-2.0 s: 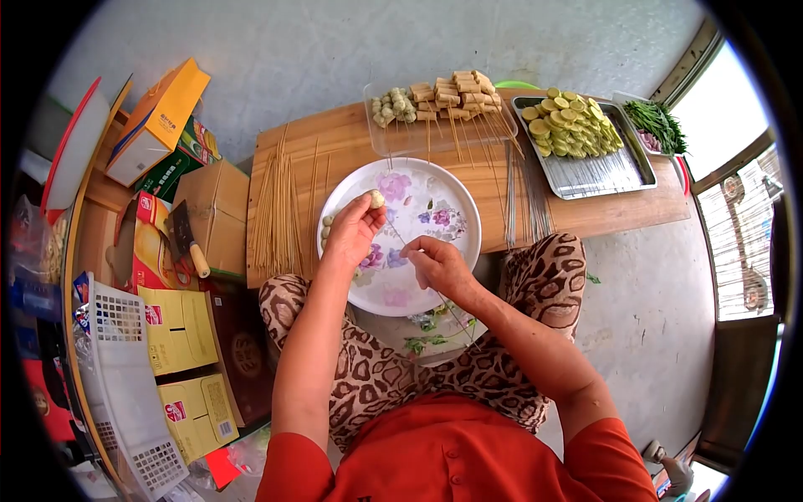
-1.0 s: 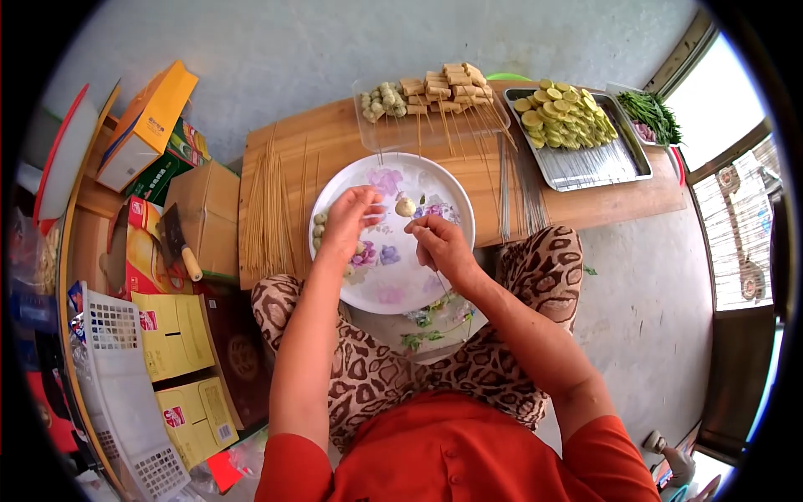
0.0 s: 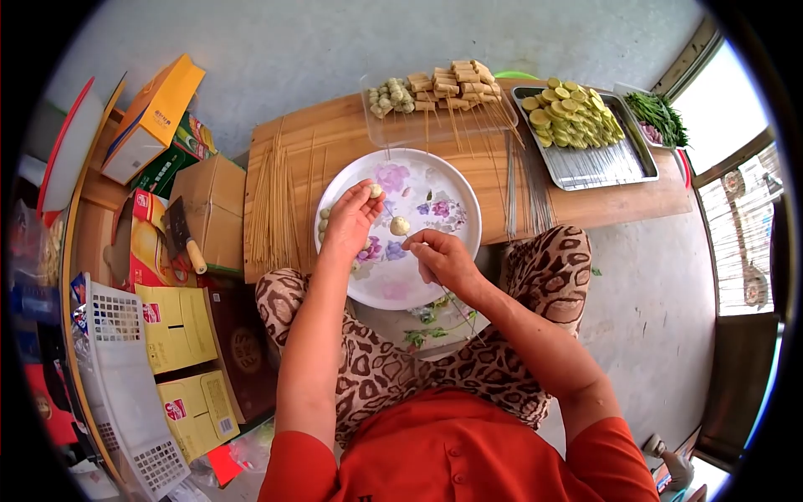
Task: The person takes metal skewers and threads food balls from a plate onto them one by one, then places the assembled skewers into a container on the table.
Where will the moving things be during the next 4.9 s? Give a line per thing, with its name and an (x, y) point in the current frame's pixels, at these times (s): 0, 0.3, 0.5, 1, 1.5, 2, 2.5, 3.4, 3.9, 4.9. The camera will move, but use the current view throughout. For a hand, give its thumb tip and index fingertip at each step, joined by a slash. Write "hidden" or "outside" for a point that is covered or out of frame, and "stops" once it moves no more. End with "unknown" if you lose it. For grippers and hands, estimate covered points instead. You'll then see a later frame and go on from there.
thin metal skewer: (432, 271) (432, 271) (432, 271) (432, 269) (434, 267) (419, 258) (433, 265) (438, 261) (432, 266) (422, 277)
pale food ball: (399, 226) (400, 225) (400, 225) (401, 224) (403, 217) (384, 207) (407, 219) (415, 224) (409, 232) (393, 245)
pale food ball: (374, 191) (378, 191) (379, 192) (383, 193) (395, 200) (377, 192) (400, 205) (409, 210) (402, 218) (384, 231)
right hand: (415, 245)/(406, 250) (414, 246)/(407, 250) (414, 245)/(407, 251) (415, 245)/(409, 250) (414, 238)/(408, 243) (411, 243)/(404, 249) (415, 235)/(410, 242) (418, 239)/(416, 244) (417, 246)/(415, 252) (406, 261)/(402, 266)

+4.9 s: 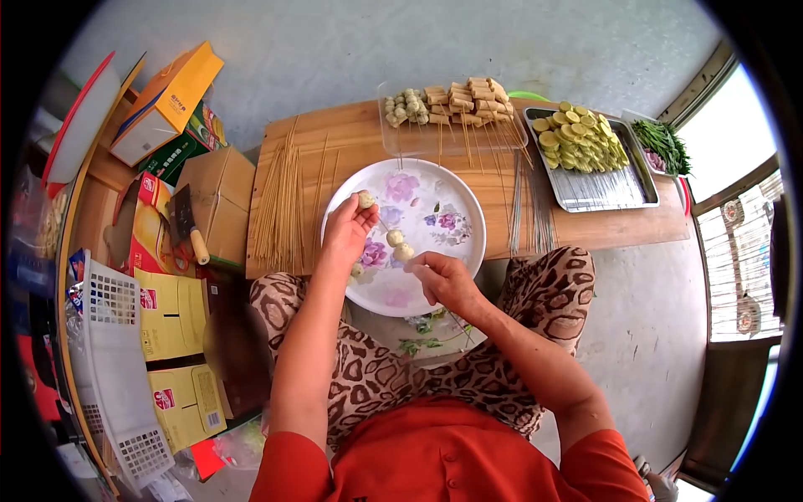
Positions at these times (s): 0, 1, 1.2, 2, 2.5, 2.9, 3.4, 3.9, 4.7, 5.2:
thin metal skewer: (429, 285) (431, 277) (432, 276) (438, 278) (429, 282) (429, 282) (425, 274) (411, 265) (404, 261) (402, 258)
pale food ball: (403, 252) (408, 241) (410, 239) (416, 245) (406, 253) (406, 252) (406, 247) (393, 240) stops
pale food ball: (395, 237) (401, 226) (402, 224) (408, 230) (396, 239) (396, 238) (398, 233) (384, 225) stops
pale food ball: (364, 200) (390, 209) (395, 211) (398, 216) (386, 226) (386, 226) (388, 220) (374, 211) stops
left hand: (353, 195)/(364, 194) (380, 203)/(387, 206) (383, 204)/(392, 205) (376, 208)/(377, 210) (357, 197)/(366, 200) (360, 197)/(369, 200) (372, 201)/(379, 203) (357, 192)/(372, 186) stops

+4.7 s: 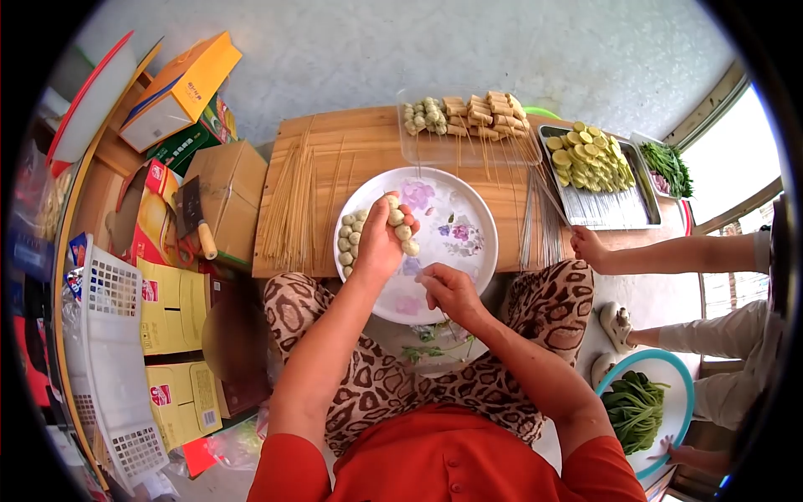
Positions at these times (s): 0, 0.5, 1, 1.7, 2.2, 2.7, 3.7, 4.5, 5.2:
thin metal skewer: (423, 270) (420, 267) (404, 260) (461, 132) (461, 135) hidden hidden hidden hidden
thin metal skewer: hidden hidden hidden hidden hidden hidden (523, 227) (447, 294) (452, 293)
pale food ball: (410, 247) (409, 246) (383, 226) (438, 104) (443, 115) hidden hidden hidden hidden
pale food ball: (403, 232) (403, 231) (372, 211) (433, 97) (439, 108) hidden hidden hidden hidden
pale food ball: (395, 217) (395, 216) (363, 198) (430, 91) (436, 103) hidden hidden hidden hidden
pale food ball: (391, 202) (391, 201) (354, 184) (425, 85) (433, 97) hidden hidden hidden hidden
left hand: (381, 200)/(396, 195) (382, 200)/(398, 194) (341, 184)/(359, 176) (326, 176)/(351, 171) (329, 172)/(355, 168) (342, 183)/(364, 179) (373, 194)/(388, 193) (414, 230)/(422, 231) (393, 253)/(395, 244)
right hand: (424, 279)/(420, 283) (424, 275)/(417, 279) (424, 286)/(418, 283) (453, 134)/(451, 138) (463, 137)/(464, 138) (525, 199)/(527, 206) (513, 240)/(513, 250) (439, 289)/(435, 292) (445, 283)/(438, 285)

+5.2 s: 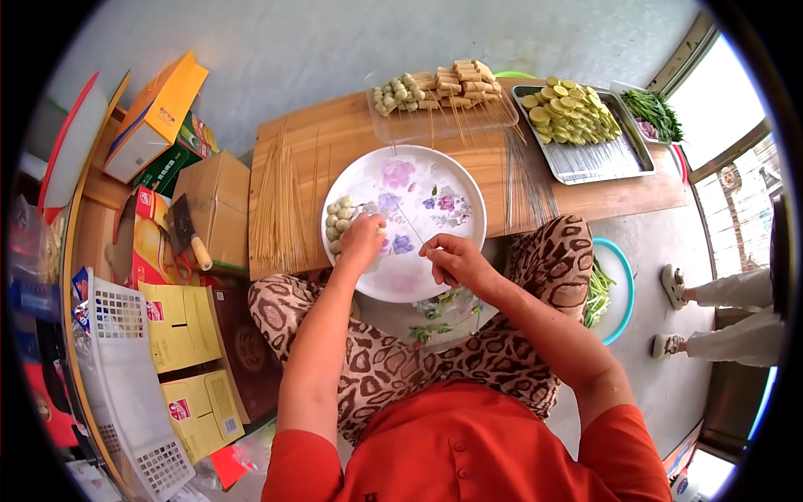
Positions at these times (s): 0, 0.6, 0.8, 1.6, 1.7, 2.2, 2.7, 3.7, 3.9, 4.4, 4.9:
pale food ball: (380, 231) (366, 195) (367, 195) (370, 194) (372, 194) (379, 196) (404, 209) (413, 213) (410, 217) (399, 228) (401, 227)
pale food ball: hidden hidden hidden hidden hidden hidden hidden hidden (371, 214) (367, 189) (372, 190)
left hand: (379, 234)/(380, 225) (358, 191)/(365, 190) (358, 191)/(366, 191) (362, 191)/(369, 189) (363, 191)/(370, 189) (372, 193)/(378, 191) (394, 204)/(404, 202) (368, 239)/(367, 227) (381, 222)/(377, 216) (359, 187)/(368, 191) (363, 187)/(372, 191)
right hand: (430, 254)/(423, 257) (427, 257)/(422, 262) (426, 257)/(421, 262) (425, 256)/(420, 260) (425, 254)/(420, 260) (423, 248)/(418, 256) (422, 234)/(416, 240) (428, 239)/(425, 244) (428, 243)/(423, 248) (421, 255)/(417, 260) (423, 254)/(417, 257)

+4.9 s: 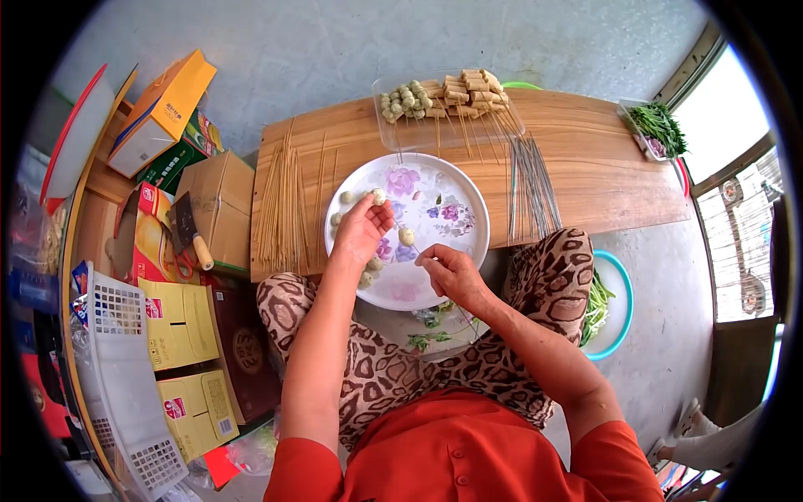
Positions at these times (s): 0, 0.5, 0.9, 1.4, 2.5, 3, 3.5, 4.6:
thin metal skewer: (435, 276) (437, 267) (442, 260) (450, 257) (436, 270) (435, 268) (436, 261) (430, 257)
pale food ball: (406, 236) (411, 231) (417, 222) (428, 222) (411, 235) stops
pale food ball: (378, 197) (391, 200) (411, 206) (421, 206) (402, 220) stops
pale food ball: hidden (366, 197) (366, 197) hidden (382, 196) (385, 197) (395, 198) (396, 200)
left hand: (369, 194)/(377, 198) (383, 199)/(390, 202) (389, 204)/(396, 204) (383, 213)/(379, 195) (371, 192)/(378, 188) (376, 194)/(382, 189) (386, 197)/(393, 192) (386, 195)/(399, 192)
right hand: (427, 263)/(421, 266) (430, 254)/(423, 260) (434, 249)/(428, 254) (444, 246)/(437, 254) (430, 260)/(425, 265) (430, 259)/(425, 265) (431, 256)/(427, 261) (421, 248)/(417, 254)

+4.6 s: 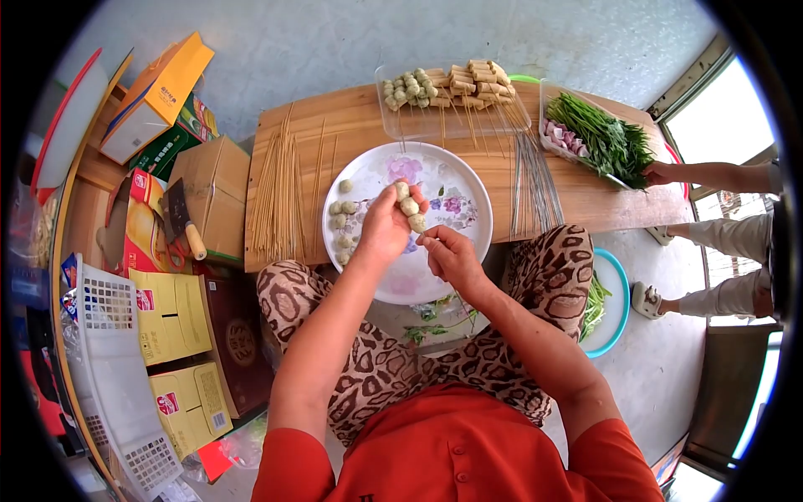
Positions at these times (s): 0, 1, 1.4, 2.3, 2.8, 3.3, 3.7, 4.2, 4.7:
thin metal skewer: (435, 251) (455, 259) (444, 274) (435, 264) (435, 259) (406, 240) (410, 239) stops
pale food ball: (417, 222) (436, 230) (419, 244) (417, 242) (419, 234) (398, 223) stops
pale food ball: (409, 206) (427, 216) (408, 230) (407, 227) (410, 218) (388, 206) stops
pale food ball: (401, 191) (420, 202) (398, 219) (398, 214) (400, 204) (375, 190) (376, 190) (377, 191) (381, 193)
pale food ball: hidden hidden (374, 193) (379, 191) (389, 190) (366, 175) (370, 175) stops
left hand: (390, 185)/(404, 182) (394, 229)/(391, 218) (363, 188)/(375, 191) (371, 189)/(381, 189) (382, 189)/(392, 187) (354, 171)/(371, 161) (359, 173)/(376, 164) (361, 175)/(377, 166) (365, 177)/(381, 168)
right hand: (426, 241)/(422, 247) (446, 243)/(440, 251) (431, 261)/(426, 267) (430, 258)/(424, 263) (431, 249)/(425, 256) (419, 253)/(412, 259) stops

